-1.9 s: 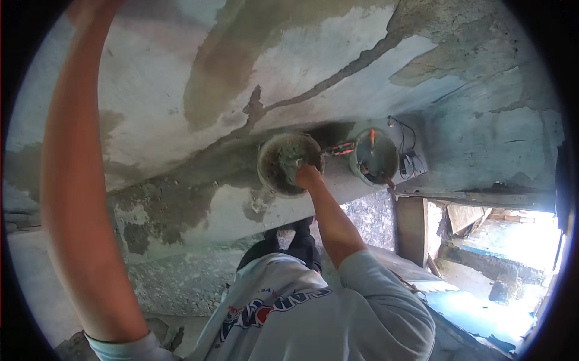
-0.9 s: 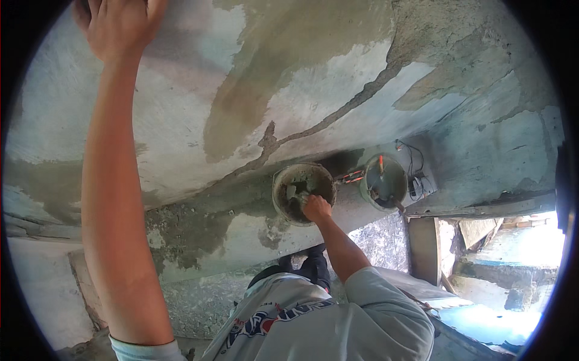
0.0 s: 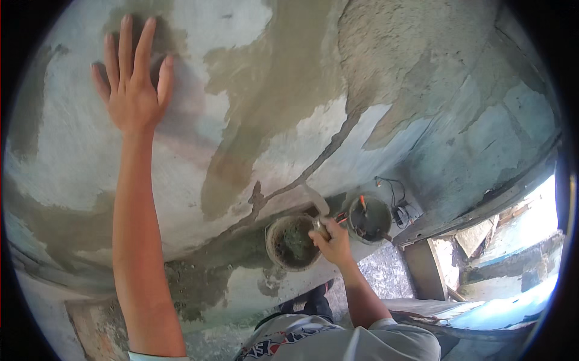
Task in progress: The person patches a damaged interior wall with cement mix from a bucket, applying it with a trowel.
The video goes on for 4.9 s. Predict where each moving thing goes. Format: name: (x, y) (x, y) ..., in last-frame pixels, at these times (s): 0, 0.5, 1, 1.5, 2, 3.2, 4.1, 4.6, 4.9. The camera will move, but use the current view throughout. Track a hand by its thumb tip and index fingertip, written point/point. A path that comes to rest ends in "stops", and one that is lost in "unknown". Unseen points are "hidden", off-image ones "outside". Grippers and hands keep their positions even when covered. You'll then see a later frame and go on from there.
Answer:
pointed metal trowel: (319, 206) (316, 110) (306, 128) (309, 131) (306, 128) (301, 124) (310, 113) (309, 131) (300, 122)
right hand: (311, 233)/(317, 222) (326, 137)/(322, 134) (322, 151)/(318, 148) (328, 150)/(325, 149) (326, 146)/(323, 148) (320, 140)/(318, 138) (325, 136)/(320, 135) (321, 153)/(320, 157) (316, 140)/(316, 140)

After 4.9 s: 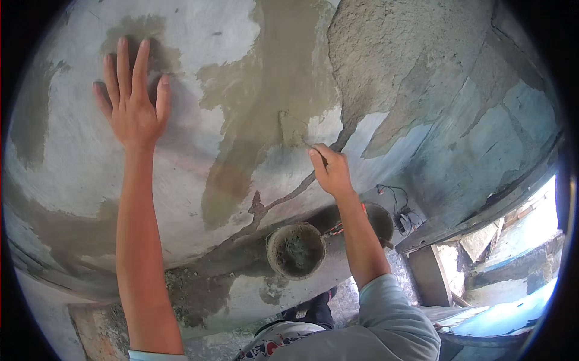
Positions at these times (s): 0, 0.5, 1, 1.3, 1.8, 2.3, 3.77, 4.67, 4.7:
pointed metal trowel: (295, 134) (290, 138) (323, 109) (296, 138) (337, 106) (290, 161) (366, 232) (331, 128) (323, 116)
right hand: (311, 151)/(312, 151) (304, 161)/(306, 157) (336, 131)/(339, 125) (309, 158)/(309, 156) (348, 128)/(350, 123) (306, 176)/(308, 171) (375, 244)/(376, 245) (365, 159)/(364, 146) (354, 145)/(352, 131)

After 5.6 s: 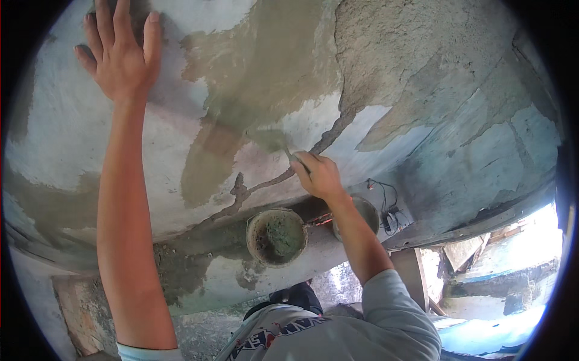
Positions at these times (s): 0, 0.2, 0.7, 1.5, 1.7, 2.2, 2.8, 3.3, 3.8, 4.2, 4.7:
pointed metal trowel: (273, 141) (305, 98) (305, 92) (275, 109) (335, 73) (259, 136) (266, 140) (267, 133) (334, 74) (268, 133) (308, 86)
left hand: (143, 20)/outside (166, 13)/outside (159, 15)/outside stops
right hand: (294, 162)/(295, 154) (322, 126)/(325, 115) (320, 122)/(324, 113) (302, 134)/(305, 128) (346, 100)/(349, 96) (283, 157)/(288, 151) (287, 159)/(289, 155) (288, 151)/(289, 145) (340, 100)/(342, 98) (288, 152)/(292, 145) (333, 110)/(337, 103)

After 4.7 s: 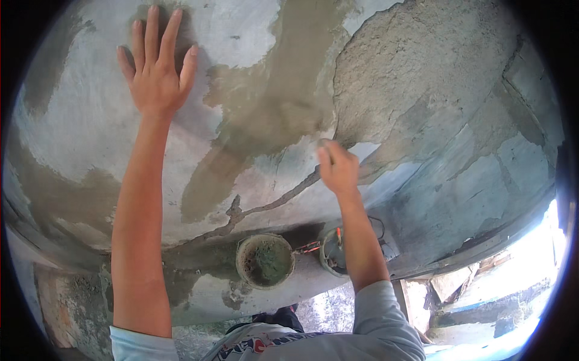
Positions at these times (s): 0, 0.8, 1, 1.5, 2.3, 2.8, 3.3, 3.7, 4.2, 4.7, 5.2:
pointed metal trowel: (306, 121) (283, 167) (330, 104) (315, 138) (304, 123) (319, 118) (311, 120) (294, 136) (245, 169) (244, 178) (349, 69)
right hand: (325, 144)/(330, 138) (305, 182)/(309, 178) (345, 133)/(343, 134) (334, 163)/(335, 163) (314, 149)/(312, 149) (323, 145)/(319, 149) (312, 148)/(309, 153) (303, 163)/(297, 166) (265, 187)/(266, 183) (262, 192)/(267, 189) (365, 94)/(363, 96)

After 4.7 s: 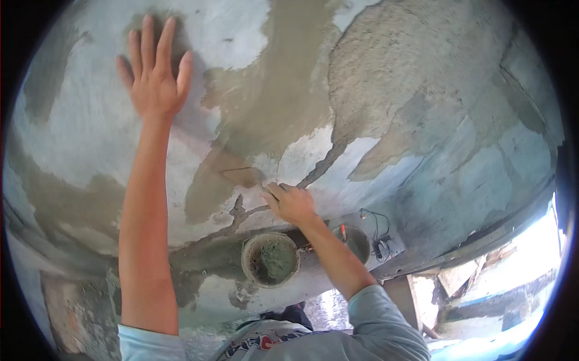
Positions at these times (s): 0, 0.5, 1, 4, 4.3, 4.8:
pointed metal trowel: (248, 178) (347, 66) (294, 135) (283, 246) (321, 172) (327, 69)
right hand: (266, 191)/(271, 187) (363, 90)/(362, 93) (313, 157)/(316, 154) (291, 263)/(292, 253) (318, 205)/(318, 199) (345, 97)/(339, 99)

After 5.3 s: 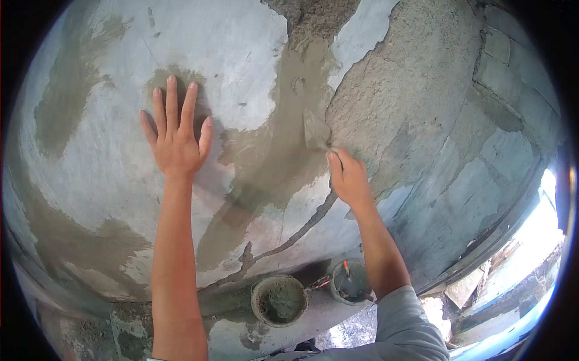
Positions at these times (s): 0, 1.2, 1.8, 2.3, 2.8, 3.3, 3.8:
pointed metal trowel: (317, 134) (313, 109) (310, 87) (312, 114) (317, 122) (305, 125) (313, 144)
right hand: (331, 154)/(332, 152) (329, 127)/(331, 126) (333, 114)/(338, 113) (337, 136)/(339, 133) (340, 138)/(345, 136) (324, 144)/(330, 140) (334, 164)/(338, 162)

